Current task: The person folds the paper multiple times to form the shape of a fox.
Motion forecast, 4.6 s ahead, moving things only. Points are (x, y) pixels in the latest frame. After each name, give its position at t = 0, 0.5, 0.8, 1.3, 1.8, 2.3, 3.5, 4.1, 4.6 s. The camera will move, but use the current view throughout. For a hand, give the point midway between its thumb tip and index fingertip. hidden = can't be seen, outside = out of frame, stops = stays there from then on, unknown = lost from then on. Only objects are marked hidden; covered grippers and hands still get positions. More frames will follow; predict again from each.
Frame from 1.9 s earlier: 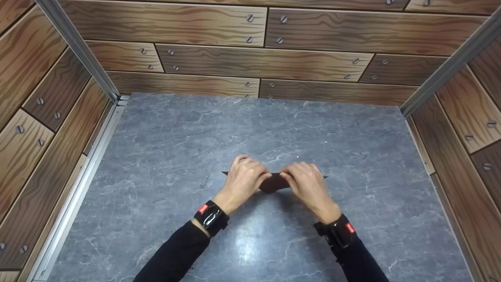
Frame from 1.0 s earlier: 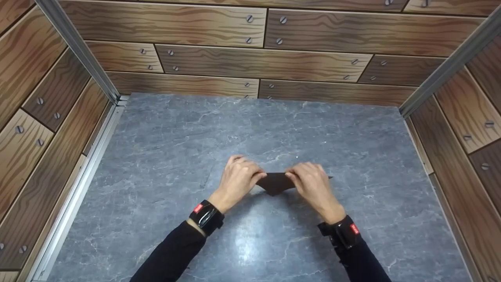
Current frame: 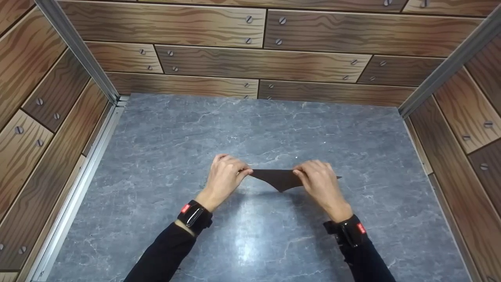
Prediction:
brown origami paper: (283, 179) (287, 178) (285, 175) (276, 188) (268, 194) (267, 195) (270, 186) (271, 185) (268, 180)
left hand: (259, 173) (248, 172) (247, 161) (253, 175) (245, 181) (244, 181) (261, 189) (264, 193) (263, 187)
right hand: (300, 174) (303, 173) (302, 173) (294, 179) (299, 183) (298, 184) (297, 174) (297, 174) (282, 191)

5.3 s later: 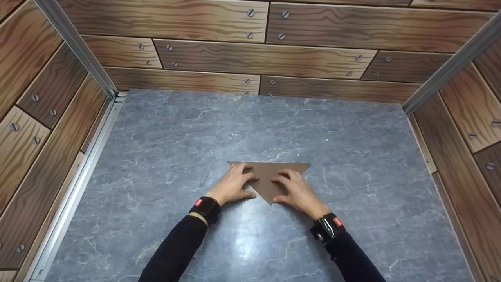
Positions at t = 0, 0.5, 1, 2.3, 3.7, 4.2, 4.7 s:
right hand: (279, 191) (279, 188) (280, 195) (284, 180) stops

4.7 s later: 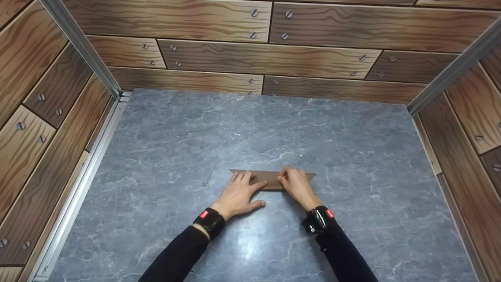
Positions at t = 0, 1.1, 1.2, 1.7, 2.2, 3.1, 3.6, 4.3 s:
right hand: (285, 181) (284, 187) (283, 188) (282, 191) (283, 193) (299, 195) (305, 195) (285, 195)

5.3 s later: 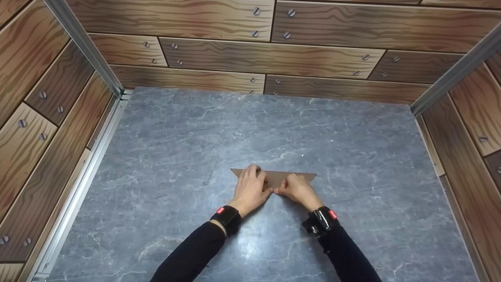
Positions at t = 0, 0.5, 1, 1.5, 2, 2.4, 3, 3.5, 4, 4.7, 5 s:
brown origami paper: (273, 181) (273, 181) (273, 181) (272, 181) (270, 176) (268, 176) (273, 181) (273, 182) (273, 181) (269, 174) (267, 173)
left hand: (276, 188) (275, 188) (269, 190) (259, 191) (258, 191) (258, 191) (259, 191) (259, 192) (263, 184) (266, 185) (268, 187)
right hand: (286, 195) (285, 195) (286, 195) (286, 195) (272, 194) (270, 194) (291, 195) (306, 196) (306, 193) (293, 188) (288, 183)

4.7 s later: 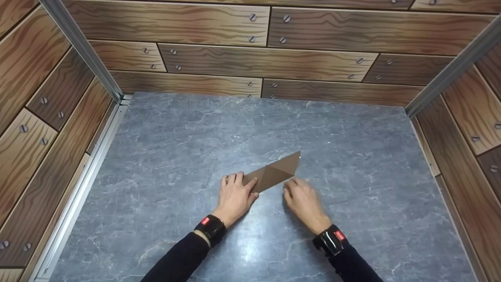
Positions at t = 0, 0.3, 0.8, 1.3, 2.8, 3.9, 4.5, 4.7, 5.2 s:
left hand: (265, 187) (267, 189) (270, 196) (271, 200) (272, 197) (270, 176) (273, 184) stops
right hand: (292, 189) (286, 184) (281, 181) (281, 182) (282, 172) (289, 175) (290, 165) (290, 164) (289, 171)

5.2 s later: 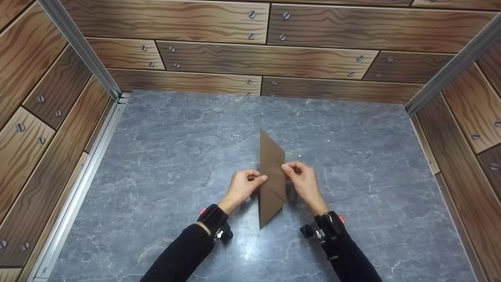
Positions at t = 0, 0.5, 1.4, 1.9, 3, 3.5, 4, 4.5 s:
brown origami paper: (272, 177) (272, 176) (270, 167) (270, 166) (268, 182) stops
left hand: (272, 181) (272, 180) (270, 171) (270, 169) (268, 185) (266, 184) (267, 185) (268, 188)
right hand: (289, 170) (288, 177) (288, 184) (289, 185) (282, 183) (277, 180) stops

